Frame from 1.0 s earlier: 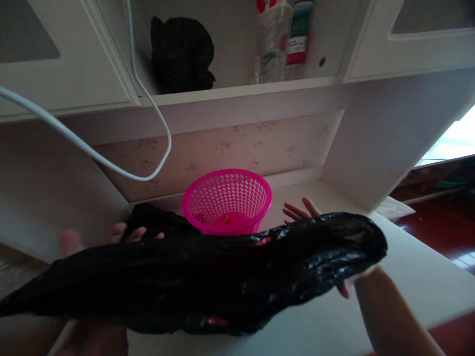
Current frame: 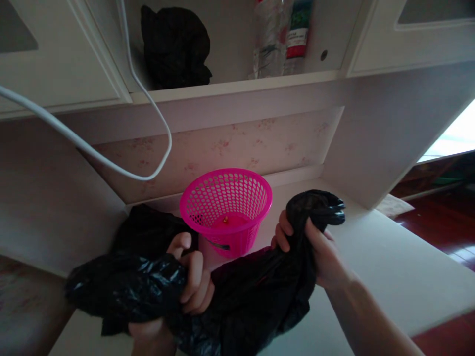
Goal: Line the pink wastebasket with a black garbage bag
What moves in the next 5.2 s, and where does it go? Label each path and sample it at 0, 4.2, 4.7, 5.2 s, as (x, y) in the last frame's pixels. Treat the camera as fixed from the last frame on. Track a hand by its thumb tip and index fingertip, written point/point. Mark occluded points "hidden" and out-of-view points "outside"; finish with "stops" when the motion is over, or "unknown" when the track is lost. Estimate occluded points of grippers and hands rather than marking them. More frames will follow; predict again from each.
left hand: (143, 281)/(183, 249) (222, 265)/(217, 244) (230, 267)/(223, 255) (228, 264)/(227, 254)
right hand: (302, 215)/(287, 234) (249, 282)/(241, 260) (248, 277)/(246, 256) (241, 304)/(238, 257)

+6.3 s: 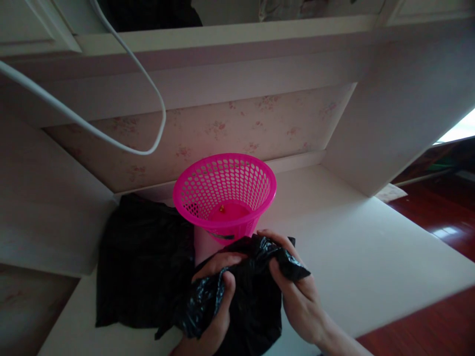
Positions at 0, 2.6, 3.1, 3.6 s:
filled black garbage bag: (249, 297) (330, 240) (310, 243) (310, 243)
left hand: (236, 269)/(240, 264) (230, 284)/(235, 284) (133, 244)/(129, 243) (130, 252)/(106, 257)
right hand: (268, 259)/(260, 237) (328, 192)/(330, 195) unknown

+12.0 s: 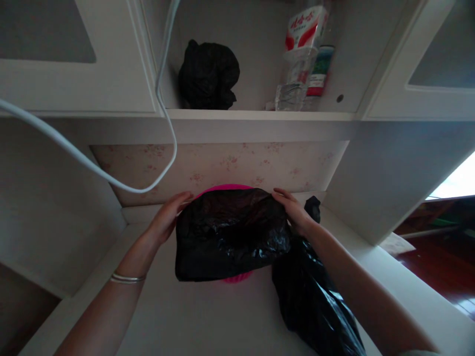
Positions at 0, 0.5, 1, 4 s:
empty black garbage bag: (232, 233) (246, 268) (245, 272) (202, 265)
left hand: (192, 196)/(192, 196) (196, 215)/(192, 213) (176, 233)/(172, 228) (136, 312)/(178, 302)

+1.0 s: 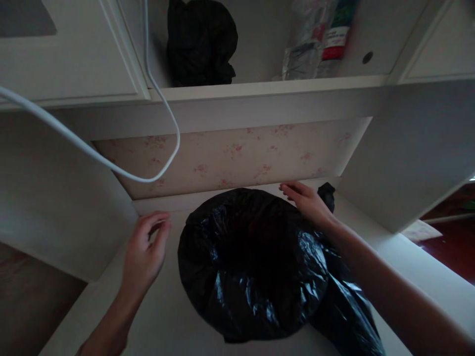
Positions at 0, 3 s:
empty black garbage bag: (251, 265) (205, 259)
left hand: (178, 227)/(174, 222) (143, 303)/(184, 294)
right hand: (280, 188)/(278, 189) outside/(207, 307)

